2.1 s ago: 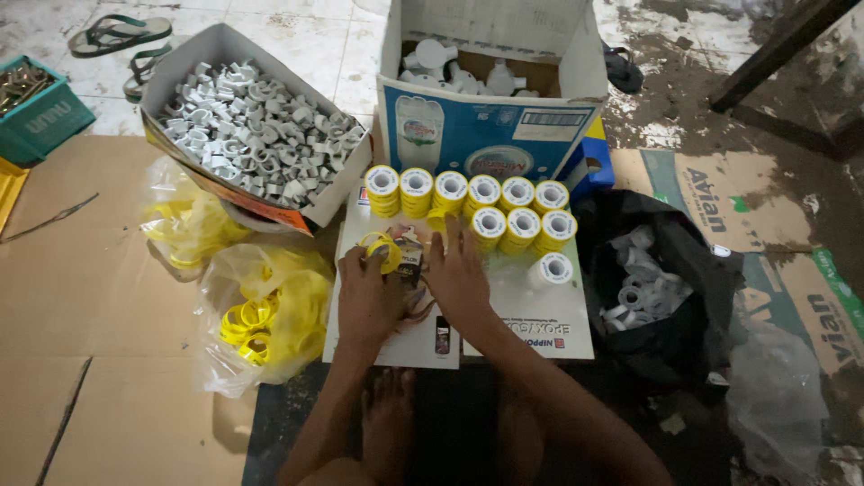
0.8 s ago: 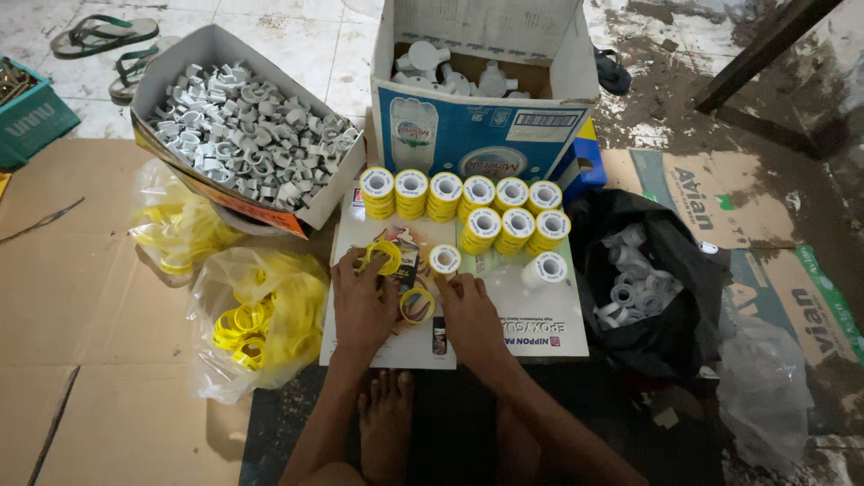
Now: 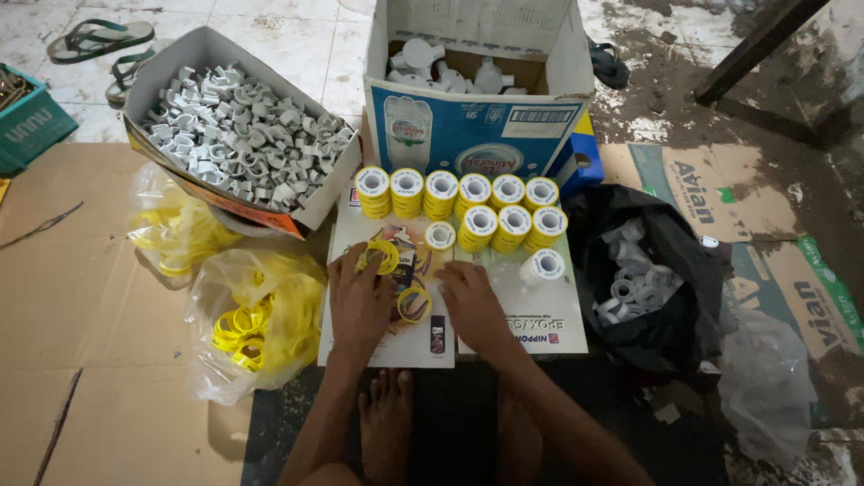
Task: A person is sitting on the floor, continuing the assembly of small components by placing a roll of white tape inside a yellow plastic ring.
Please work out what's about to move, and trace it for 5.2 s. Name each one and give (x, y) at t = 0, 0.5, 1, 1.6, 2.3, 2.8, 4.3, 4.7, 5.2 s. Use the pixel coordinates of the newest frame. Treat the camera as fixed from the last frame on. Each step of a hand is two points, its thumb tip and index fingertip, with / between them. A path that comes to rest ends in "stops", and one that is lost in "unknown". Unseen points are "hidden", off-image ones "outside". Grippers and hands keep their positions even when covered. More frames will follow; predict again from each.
yellow plastic ring: (413, 304) (460, 281) (480, 295) (469, 285) (473, 294) (473, 292) (451, 266) (434, 233) (440, 234)
white tape roll: (547, 265) (547, 265) (548, 265) (526, 281) (481, 295) (479, 292) (451, 262) (434, 229) (440, 231)
left hand: (386, 272)/(381, 256) (467, 299)/(453, 296) (485, 311)/(480, 294) (479, 299)/(466, 264) (477, 312)/(473, 269) (471, 309)/(474, 270) (463, 281)/(442, 250) (442, 242)/(418, 214) (452, 242)/(431, 217)
right hand: (443, 283)/(436, 271) (513, 298)/(524, 298) (531, 276)/(553, 273) (511, 294)/(530, 295) (473, 306)/(488, 279) (471, 304)/(483, 272) (493, 278)/(486, 276) stops

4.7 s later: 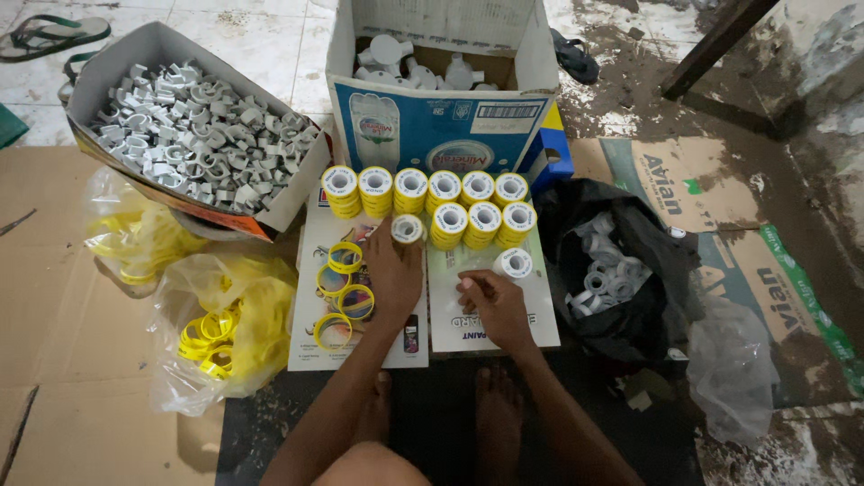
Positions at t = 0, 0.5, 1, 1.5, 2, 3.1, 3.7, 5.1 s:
yellow plastic ring: (355, 301) (355, 301) (355, 301) (355, 301) (355, 301) (400, 284) (401, 279) (417, 287)
white tape roll: (516, 263) (516, 263) (516, 263) (516, 263) (516, 263) (516, 263) (518, 264) (441, 282)
left hand: (415, 241)/(389, 213) (425, 241)/(403, 216) (424, 242)/(401, 218) (422, 246)/(399, 217) (421, 245)/(391, 211) (422, 306)/(433, 279) (426, 299)/(398, 266) (446, 297)/(436, 263)
right hand: (466, 278)/(460, 276) (467, 280)/(460, 276) (465, 281)/(459, 277) (465, 283)/(459, 277) (465, 283)/(460, 278) (467, 286)/(464, 283) (501, 268)/(528, 250) (435, 295)/(449, 257)

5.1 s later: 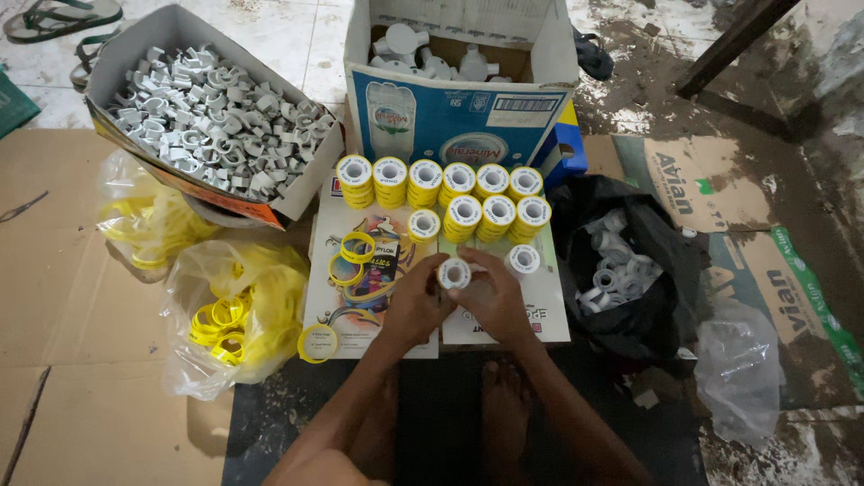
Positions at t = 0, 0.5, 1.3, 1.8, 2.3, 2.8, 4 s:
yellow plastic ring: (450, 275) (457, 274) (457, 276) (422, 223) stops
yellow plastic ring: (317, 343) (317, 343) (317, 343) (317, 343) (317, 343) (317, 343) (372, 303)
white tape roll: (454, 274) (456, 277) (457, 276) (422, 220) stops
left hand: (458, 290)/(448, 255) (450, 279)/(449, 260) (464, 291)/(450, 258) (431, 232)/(410, 213) (434, 238)/(411, 209) (434, 234)/(402, 203) (393, 310)/(371, 281)
right hand: (448, 287)/(462, 249) (466, 273)/(466, 258) (473, 265)/(470, 260) (473, 268)/(466, 264) (470, 272)/(466, 267) stops

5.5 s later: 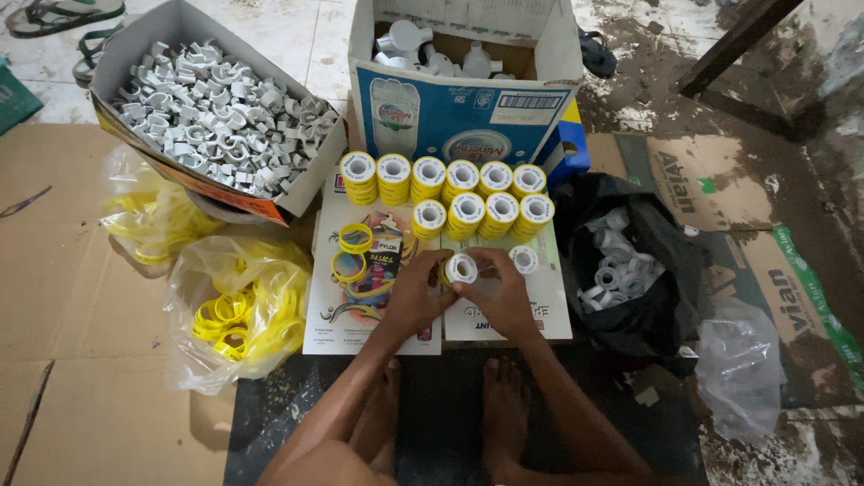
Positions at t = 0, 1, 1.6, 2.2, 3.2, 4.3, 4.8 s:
yellow plastic ring: (452, 271) (458, 267) (461, 271) (462, 270) (460, 280) (430, 212) (430, 213)
white tape roll: (462, 269) (459, 271) (462, 273) (461, 274) (460, 279) (430, 209) (430, 210)
left hand: (458, 287)/(453, 251) (456, 270)/(452, 249) (456, 273)/(455, 255) (458, 272)/(458, 254) (467, 288)/(464, 254) (441, 225)/(417, 198) (414, 253)/(401, 232)
right hand: (453, 280)/(471, 250) (472, 269)/(469, 262) (470, 271)/(469, 258) (471, 273)/(472, 259) (470, 264)/(470, 260) (466, 275)/(470, 268) (466, 275)/(469, 269)

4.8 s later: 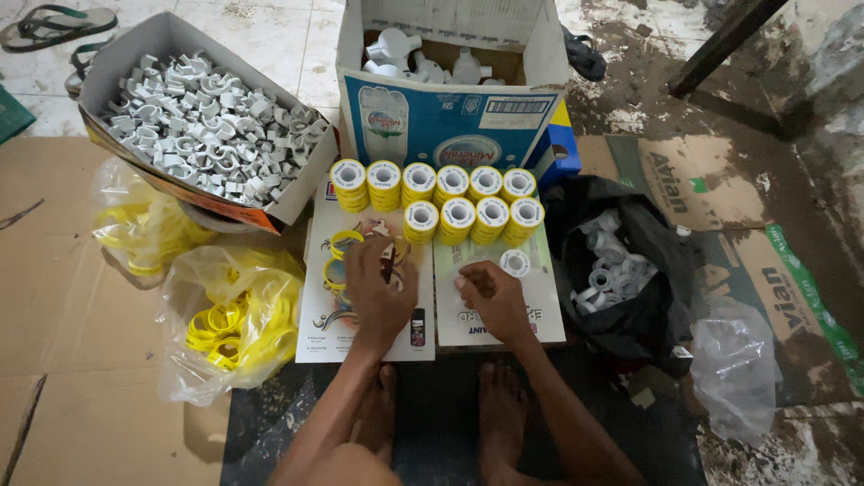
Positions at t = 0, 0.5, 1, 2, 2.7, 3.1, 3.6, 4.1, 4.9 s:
yellow plastic ring: (336, 274) (341, 274) (416, 281) (441, 276) (446, 278) stops
white tape roll: (514, 263) (514, 263) (511, 266) (448, 279) stops
left hand: (405, 259)/(392, 238) (360, 286)/(325, 265) (420, 288)/(415, 279) (432, 264)/(445, 258) (455, 285)/(459, 265) stops
right hand: (459, 280)/(462, 274) (461, 280)/(462, 276) (497, 271)/(524, 258) (436, 296)/(449, 268) (458, 270)/(452, 259) (459, 270)/(452, 258) (461, 271)/(454, 260) stops

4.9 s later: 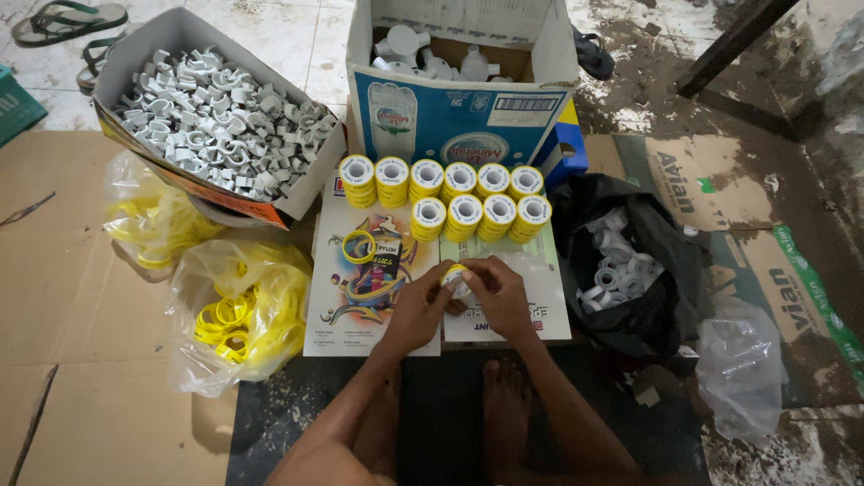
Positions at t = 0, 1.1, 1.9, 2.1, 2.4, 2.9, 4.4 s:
yellow plastic ring: (455, 275) (422, 213) stops
white tape roll: (456, 281) (422, 210) (429, 208) stops
left hand: (456, 284)/(462, 262) (432, 224)/(407, 190) (442, 224)/(413, 188) (442, 227)/(410, 190) (427, 262)/(423, 259) (437, 275)/(437, 279) (441, 281)/(438, 277)
right hand: (468, 268)/(464, 260) (476, 263)/(467, 263) (475, 266)/(467, 265) (475, 265)/(467, 265) (477, 264)/(468, 265) (525, 274)/(520, 278) (643, 269)/(643, 255)

